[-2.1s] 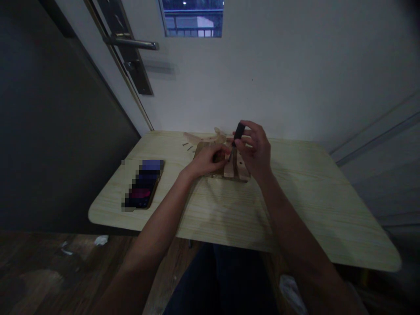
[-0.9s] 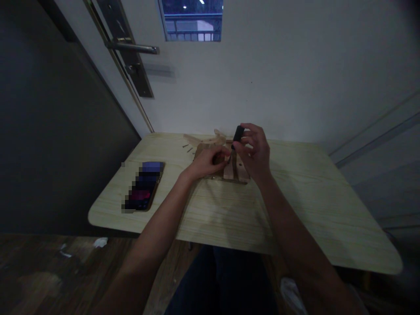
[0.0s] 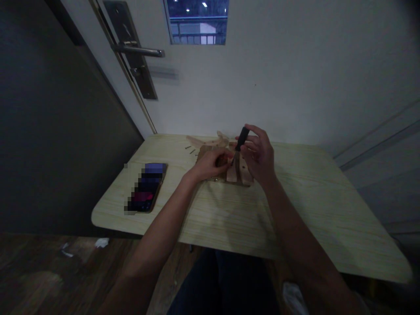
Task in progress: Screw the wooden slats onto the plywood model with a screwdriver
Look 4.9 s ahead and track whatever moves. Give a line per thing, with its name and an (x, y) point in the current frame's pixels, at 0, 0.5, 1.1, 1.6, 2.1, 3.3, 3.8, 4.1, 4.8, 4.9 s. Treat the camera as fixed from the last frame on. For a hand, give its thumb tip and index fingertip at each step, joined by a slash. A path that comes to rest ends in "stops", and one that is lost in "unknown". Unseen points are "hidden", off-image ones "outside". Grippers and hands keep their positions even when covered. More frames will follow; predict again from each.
right hand: (242, 148)/(244, 126) (237, 148)/(244, 129) (239, 148)/(244, 127) (238, 150)/(247, 128) (234, 152)/(249, 129) (235, 146)/(249, 130) stops

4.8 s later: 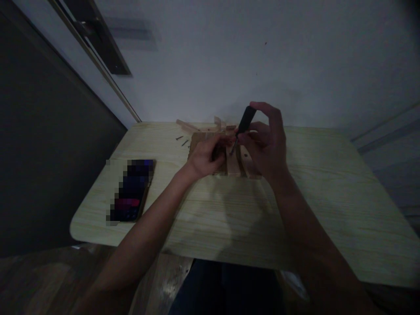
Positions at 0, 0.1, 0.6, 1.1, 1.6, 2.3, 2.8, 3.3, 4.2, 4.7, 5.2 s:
right hand: (236, 137)/(250, 106) (234, 137)/(253, 109) (240, 136)/(254, 102) (234, 137)/(252, 109) (241, 135)/(248, 104) (240, 136)/(251, 106) (236, 140)/(242, 110) (236, 140)/(245, 110) (233, 140)/(246, 109) stops

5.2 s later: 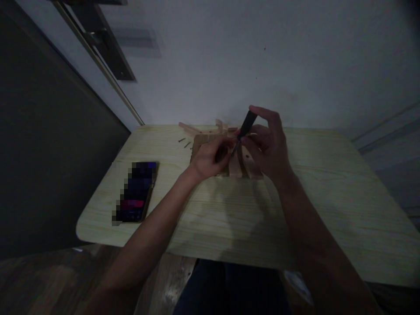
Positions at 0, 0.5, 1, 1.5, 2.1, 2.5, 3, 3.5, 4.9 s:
right hand: (242, 141)/(249, 109) (241, 140)/(246, 108) (236, 142)/(246, 111) (240, 139)/(244, 111) (240, 140)/(241, 113) (239, 141)/(242, 113) (235, 141)/(241, 111) (239, 132)/(241, 113) (235, 131)/(246, 120)

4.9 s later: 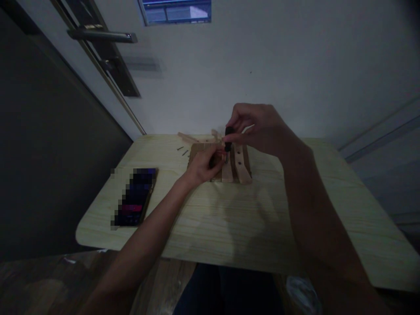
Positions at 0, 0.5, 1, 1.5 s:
right hand: (222, 142)/(232, 133) (231, 134)/(221, 128) (223, 138)/(230, 131) (233, 137)/(227, 131)

